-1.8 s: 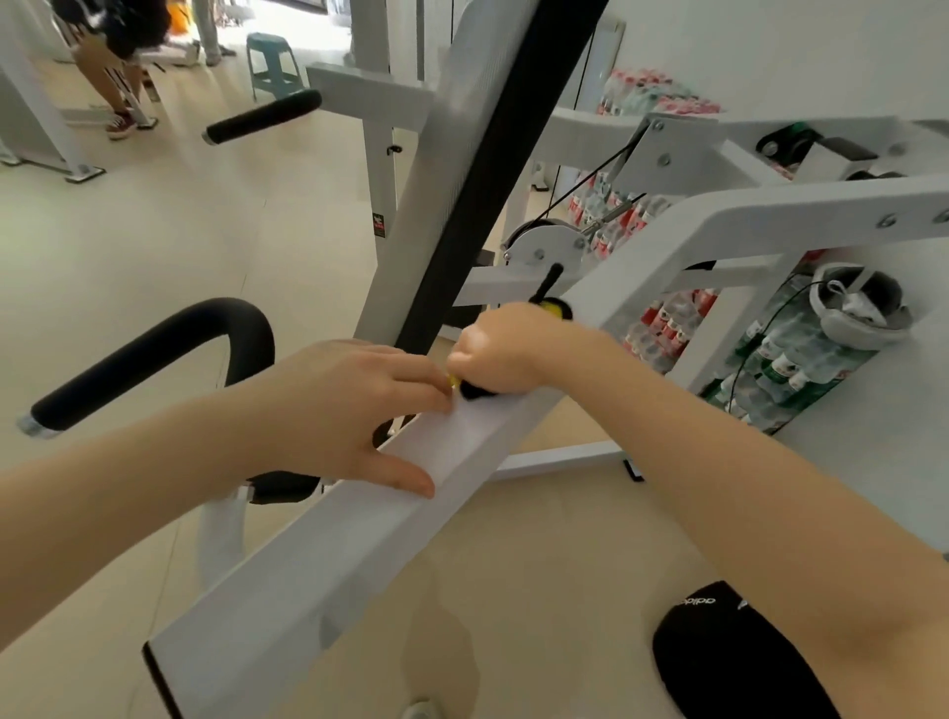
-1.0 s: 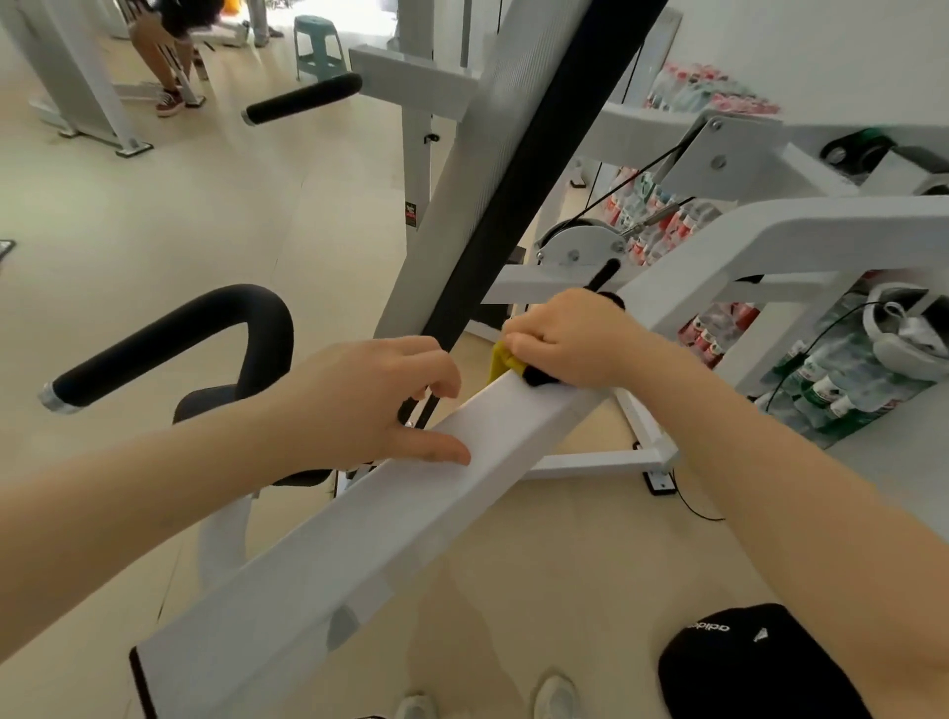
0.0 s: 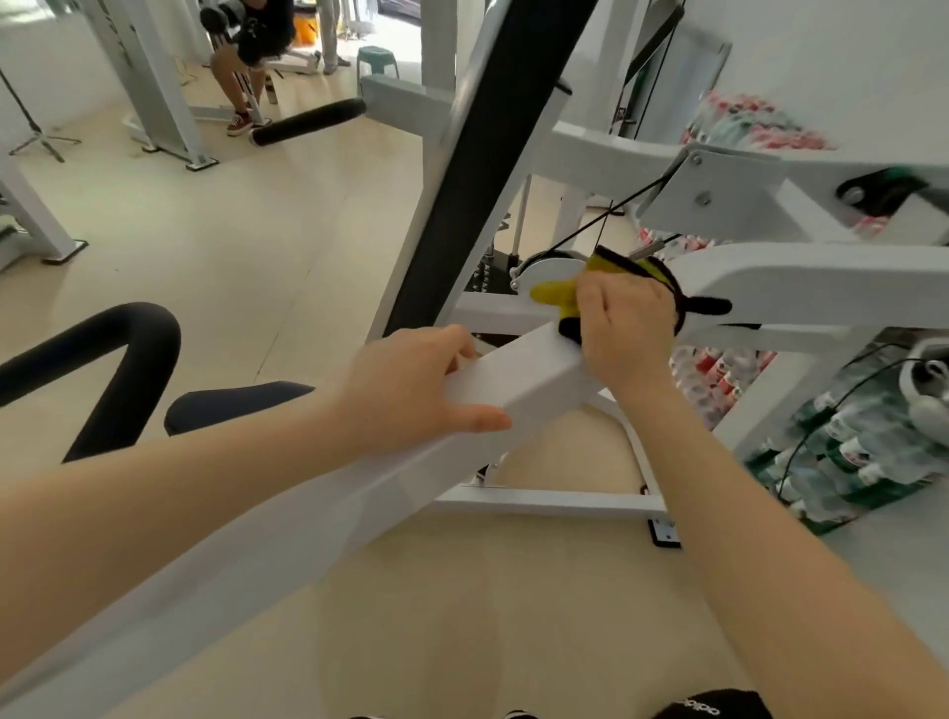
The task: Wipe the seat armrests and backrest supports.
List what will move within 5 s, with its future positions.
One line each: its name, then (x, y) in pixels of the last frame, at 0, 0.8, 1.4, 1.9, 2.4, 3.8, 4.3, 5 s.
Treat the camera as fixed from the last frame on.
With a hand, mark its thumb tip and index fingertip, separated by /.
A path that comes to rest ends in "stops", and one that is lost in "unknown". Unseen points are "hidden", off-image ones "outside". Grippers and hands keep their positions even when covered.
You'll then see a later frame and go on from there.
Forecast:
yellow cleaning cloth with black trim: (620, 279) (665, 305) (555, 402) (706, 309) (739, 254) (796, 253) (871, 255) (814, 241)
left hand: (515, 408)/(486, 353) (598, 352)/(555, 315) (573, 348)/(573, 334) (594, 365)/(562, 337) (653, 338)/(634, 269) (647, 318)/(649, 300) (648, 321)/(658, 293) (811, 259)/(765, 246)
right hand: (593, 274)/(571, 306) (624, 337)/(652, 288) (524, 396)/(594, 392) (686, 295)/(721, 298) (708, 237)/(682, 237) (750, 244)/(738, 226) (836, 254)/(834, 235) (817, 233)/(807, 204)

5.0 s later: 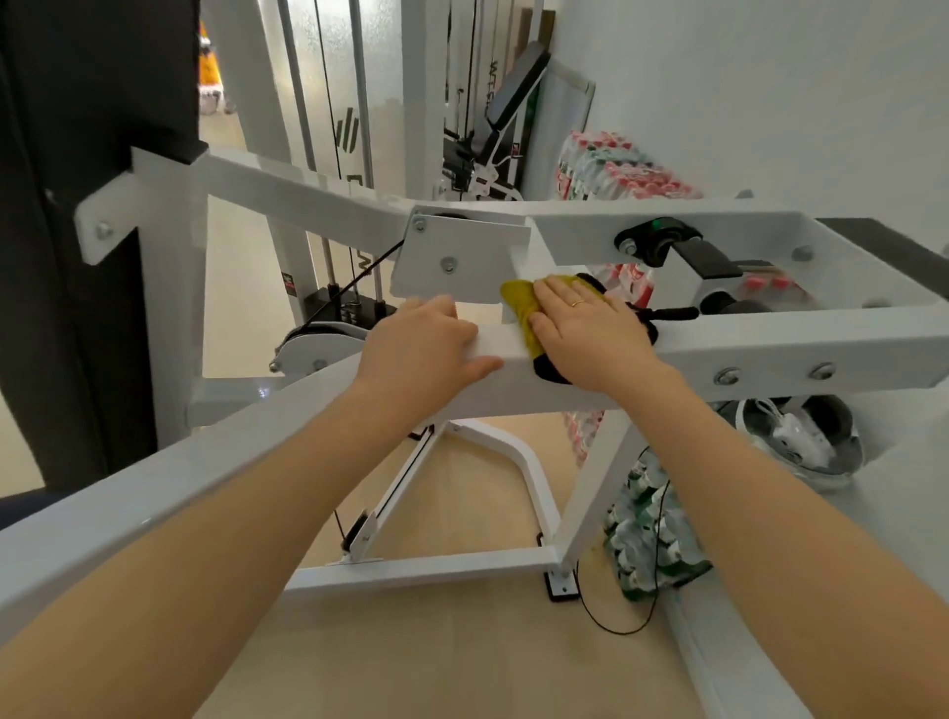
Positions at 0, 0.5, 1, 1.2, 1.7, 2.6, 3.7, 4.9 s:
yellow cleaning cloth with black trim: (543, 314) (537, 306) (532, 290) (528, 264) (540, 278) (534, 250) (673, 313) (917, 310)
left hand: (503, 349)/(473, 329) (505, 350)/(483, 314) (487, 287)/(487, 271) (486, 273)/(504, 215) (476, 241)/(496, 207) (471, 252)/(500, 201) (647, 360)/(613, 330) (830, 349)/(826, 308)
right hand: (535, 308)/(536, 272) (538, 310)/(528, 273) (535, 289)/(536, 251) (523, 256)/(536, 222) (533, 275)/(542, 241) (541, 262)/(525, 223) (668, 331)/(657, 311) (917, 313)/(872, 290)

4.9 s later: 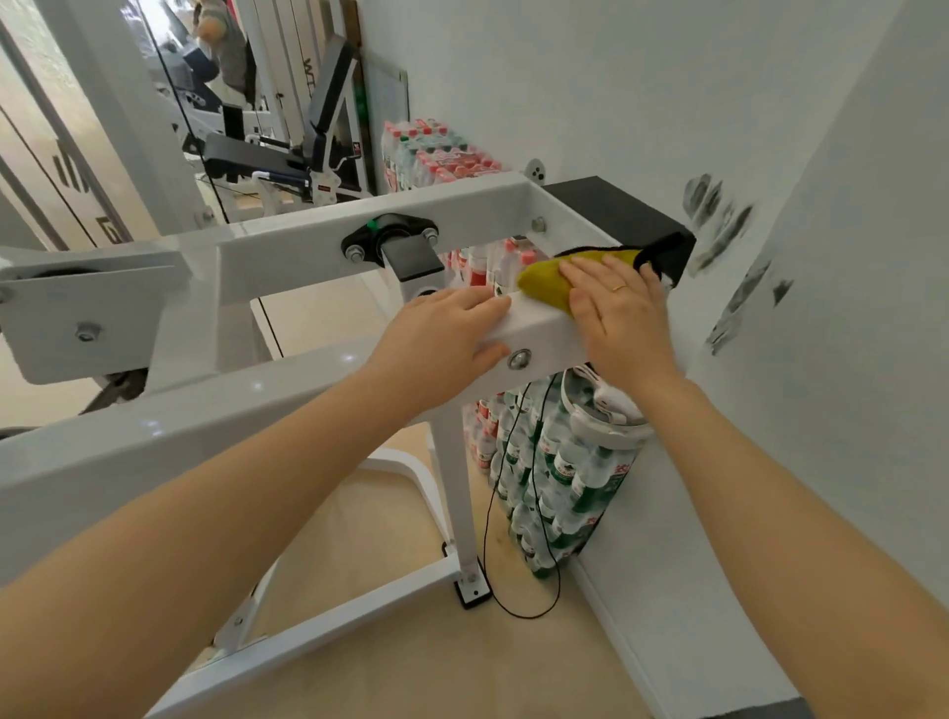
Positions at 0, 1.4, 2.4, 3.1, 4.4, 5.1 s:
yellow cleaning cloth with black trim: (590, 276) (554, 296) (571, 254) (554, 236) (218, 398) (375, 348)
left hand: (506, 340)/(505, 293) (435, 359)/(462, 320) (530, 289)/(561, 280) (531, 286)/(561, 272) (67, 491)/(113, 437) (193, 446)/(226, 390)
right hand: (577, 282)/(561, 259) (533, 322)/(532, 299) (578, 250)/(560, 256) (554, 236)/(546, 247) (169, 472)/(200, 386) (351, 398)/(361, 339)

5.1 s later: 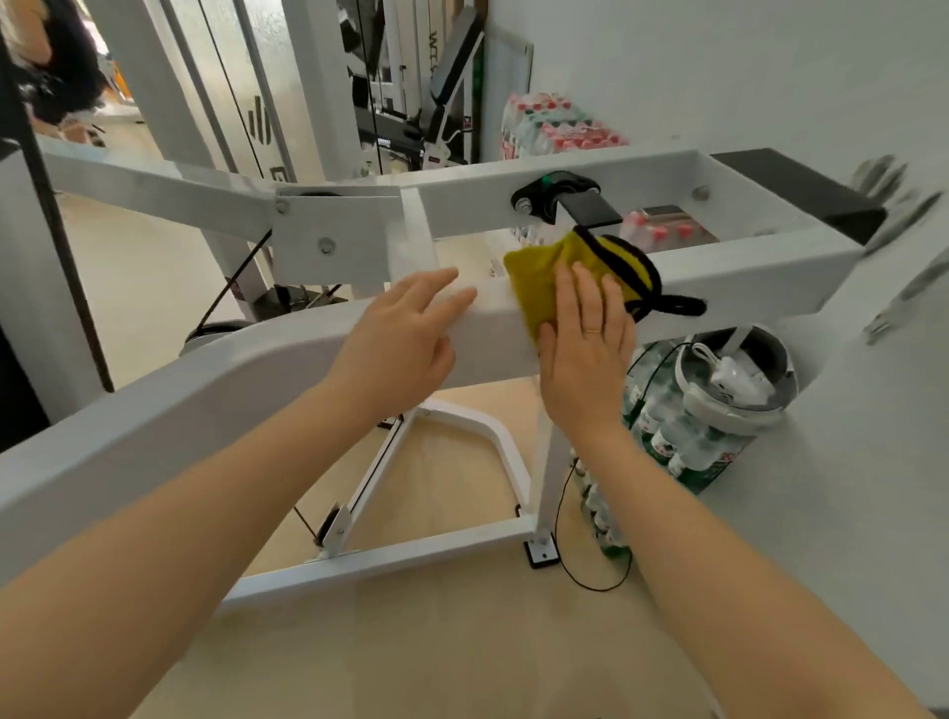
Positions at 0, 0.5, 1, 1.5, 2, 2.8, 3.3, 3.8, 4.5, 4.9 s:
yellow cleaning cloth with black trim: (578, 277) (744, 260) (610, 271) (301, 328) (418, 333) (468, 340) (463, 330) (554, 398) (571, 399) (569, 319)
left hand: (440, 332)/(456, 296) (511, 312)/(524, 293) (442, 334)/(448, 296) (218, 414)/(200, 367) (143, 448)/(170, 383) (223, 455)/(230, 390) (319, 471)/(321, 391) (437, 518)/(452, 448) (474, 433)/(500, 396) (495, 371)/(504, 349)
right hand: (548, 319)/(567, 267) (682, 286)/(734, 256) (572, 307)/(586, 270) (299, 407)/(273, 346) (363, 389)/(389, 338) (399, 380)/(443, 333) (444, 385)/(432, 334) (548, 433)/(552, 382) (564, 409)/(572, 393) (551, 346)/(553, 316)

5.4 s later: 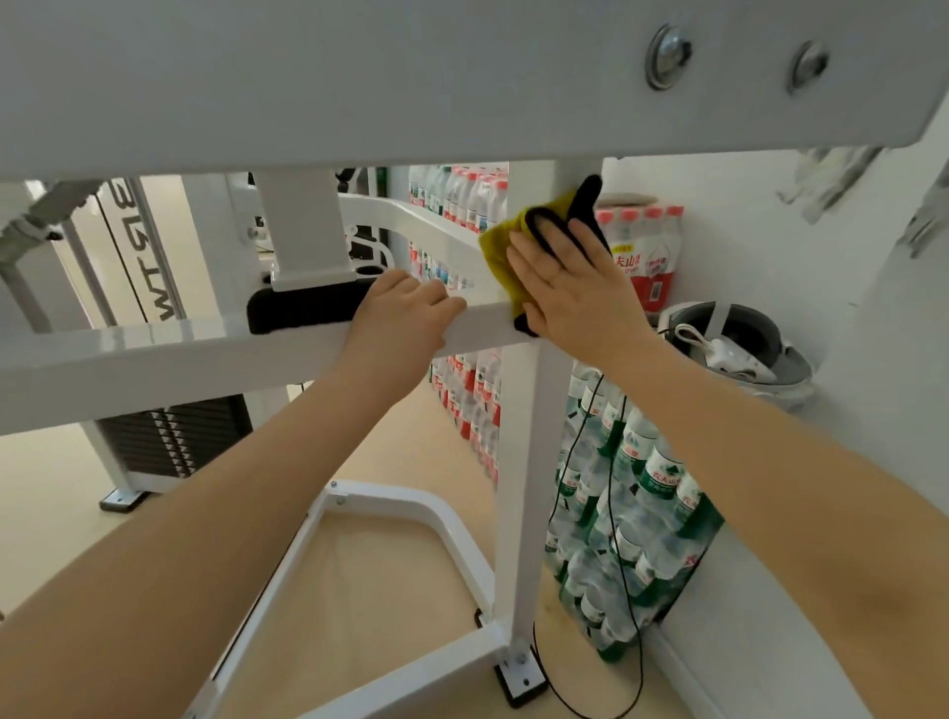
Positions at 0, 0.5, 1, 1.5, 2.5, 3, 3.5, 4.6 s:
yellow cleaning cloth with black trim: (537, 245) (551, 211) (560, 247) (558, 226) (458, 315) (444, 317) (444, 322) (485, 302)
left hand: (425, 346)/(445, 311) (455, 333)/(443, 318) (446, 330)/(446, 309) (443, 328)/(445, 310) (342, 349)/(374, 311) (345, 349)/(375, 309) (279, 395)/(320, 343) (380, 351)/(418, 312)
right hand: (528, 288)/(526, 239) (535, 246)/(562, 181) (532, 276)/(575, 216) (534, 258)/(565, 192) (419, 338)/(440, 286) (405, 343)/(431, 282) (405, 349)/(435, 284) (478, 328)/(490, 285)

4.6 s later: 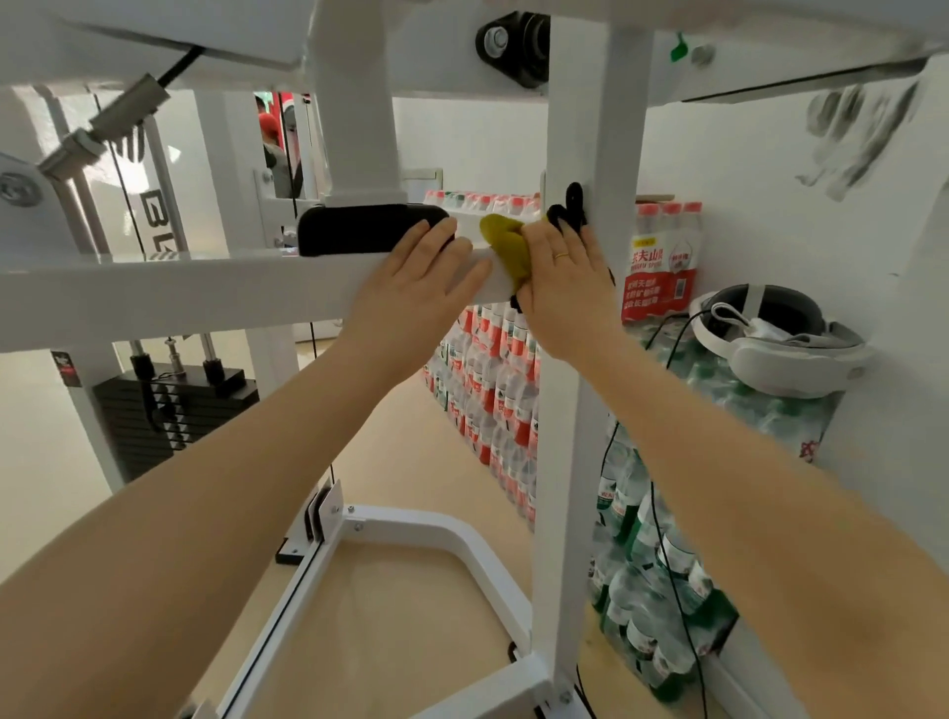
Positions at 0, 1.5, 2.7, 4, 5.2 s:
yellow cleaning cloth with black trim: (531, 246) (359, 274) (263, 270) outside (75, 280)
left hand: (426, 295)/(464, 253) (219, 335)/(236, 267) outside outside outside
right hand: (527, 268)/(533, 235) (363, 328)/(339, 255) (213, 316)/(236, 239) outside (42, 328)/(10, 245)

